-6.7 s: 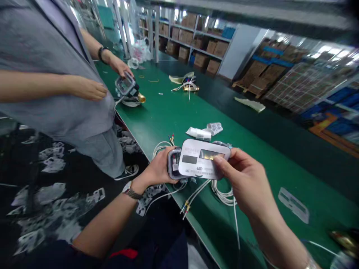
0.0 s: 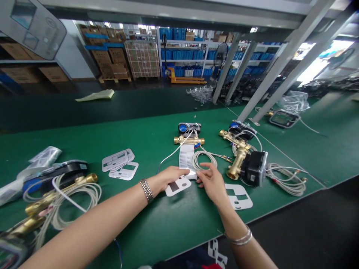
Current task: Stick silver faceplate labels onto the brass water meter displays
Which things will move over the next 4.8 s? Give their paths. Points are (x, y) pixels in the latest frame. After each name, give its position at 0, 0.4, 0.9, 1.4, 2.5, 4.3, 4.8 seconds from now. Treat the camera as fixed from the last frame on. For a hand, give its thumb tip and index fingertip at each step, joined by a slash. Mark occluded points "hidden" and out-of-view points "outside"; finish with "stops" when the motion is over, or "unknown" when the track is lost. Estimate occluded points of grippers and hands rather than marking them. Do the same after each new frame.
silver faceplate label: hidden (178, 181) (177, 186) outside outside hidden outside
white strip of small stickers: (187, 159) (187, 158) (178, 164) hidden hidden (162, 183) (162, 183)
right hand: (197, 172)/(198, 167) (195, 170)/(195, 171) (189, 169)/(193, 168) unknown

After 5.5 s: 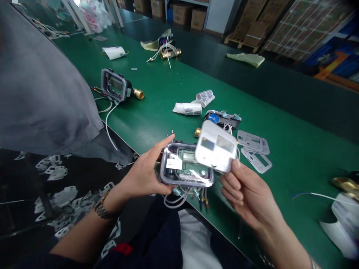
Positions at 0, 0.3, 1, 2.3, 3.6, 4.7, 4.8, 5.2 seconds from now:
silver faceplate label: (216, 147) (191, 161) (191, 162) (190, 165) stops
left hand: (171, 184)/(173, 138) (167, 185)/(166, 160) (172, 167)/(166, 172) (173, 165)/(165, 174) (173, 166)/(165, 174) (167, 164)/(158, 169) (154, 156)/(158, 160) (165, 169)/(161, 145)
right hand: (233, 161)/(235, 180) (215, 159)/(217, 174) (214, 163)/(216, 176) (207, 168)/(214, 179) (207, 170)/(214, 180) (204, 173)/(212, 182) stops

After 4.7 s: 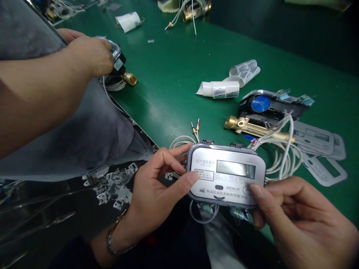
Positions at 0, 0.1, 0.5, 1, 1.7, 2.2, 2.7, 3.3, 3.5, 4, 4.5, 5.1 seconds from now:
brass water meter with display and cables: (225, 176) (225, 177) (226, 177) (218, 179) (213, 182) (214, 181) (211, 161) (167, 98) stops
silver faceplate label: (227, 175) (226, 175) (227, 176) (222, 178) (220, 182) (220, 183) (218, 159) hidden hidden hidden hidden hidden
brass water meter with display and cables: (269, 116) (269, 116) (269, 116) (269, 116) (269, 116) (269, 116) (269, 116) (261, 113) (256, 111) (276, 138) (282, 158) (354, 206)
left hand: (195, 171)/(183, 175) (177, 159)/(182, 163) (193, 177)/(186, 141) (195, 177)/(192, 146) (192, 180)/(191, 150) (221, 208)/(206, 151) (211, 196)/(200, 138) (160, 91)/(153, 93) (149, 102)/(140, 86) (209, 159)/(213, 149) (282, 210)/(268, 140) outside
right hand: (250, 188)/(260, 201) (250, 187)/(262, 202) (249, 189)/(260, 202) (250, 188)/(262, 211) (249, 186)/(261, 212) (230, 201)/(229, 161) (254, 134)/(230, 153) (246, 115)/(299, 72) (242, 109)/(269, 85) (276, 150)/(303, 124) (284, 180)/(345, 168) outside

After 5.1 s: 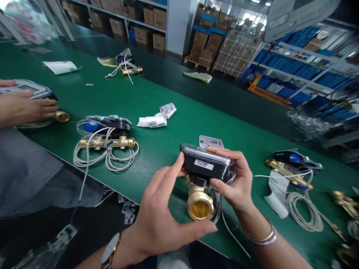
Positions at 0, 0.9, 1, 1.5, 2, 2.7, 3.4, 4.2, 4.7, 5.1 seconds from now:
brass water meter with display and cables: (205, 173) (162, 151) (164, 149) (172, 149) (172, 149) hidden hidden hidden hidden hidden
silver faceplate label: (217, 158) (217, 158) (217, 158) (217, 158) (217, 158) (221, 169) (222, 173) (222, 174) (221, 175) (219, 176)
left hand: (214, 224)/(184, 155) (148, 130)/(146, 129) (147, 121)/(149, 125) (163, 120)/(154, 120) (213, 204)/(222, 188) (222, 165)/(226, 148) (218, 164)/(219, 152) (221, 167)/(218, 155) (217, 194)/(223, 165) (219, 195)/(220, 177)
right hand: (211, 179)/(218, 155) (152, 146)/(163, 137) (153, 140)/(164, 135) (179, 123)/(177, 129) (241, 167)/(234, 159) (232, 200)/(229, 179) (237, 198)/(232, 187) (238, 198)/(233, 186) (227, 185)/(229, 169) (220, 186)/(228, 165)

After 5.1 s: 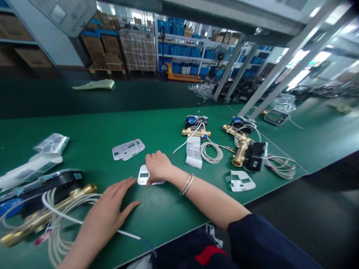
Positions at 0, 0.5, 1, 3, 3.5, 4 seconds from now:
silver faceplate label: (149, 176) (147, 203) (140, 221) (163, 187) (156, 187) (164, 179)
right hand: (148, 187)/(148, 162) (136, 195)/(136, 193) (140, 213)/(144, 219) (164, 213)/(155, 206) (156, 214)/(148, 207) (159, 208)/(153, 197)

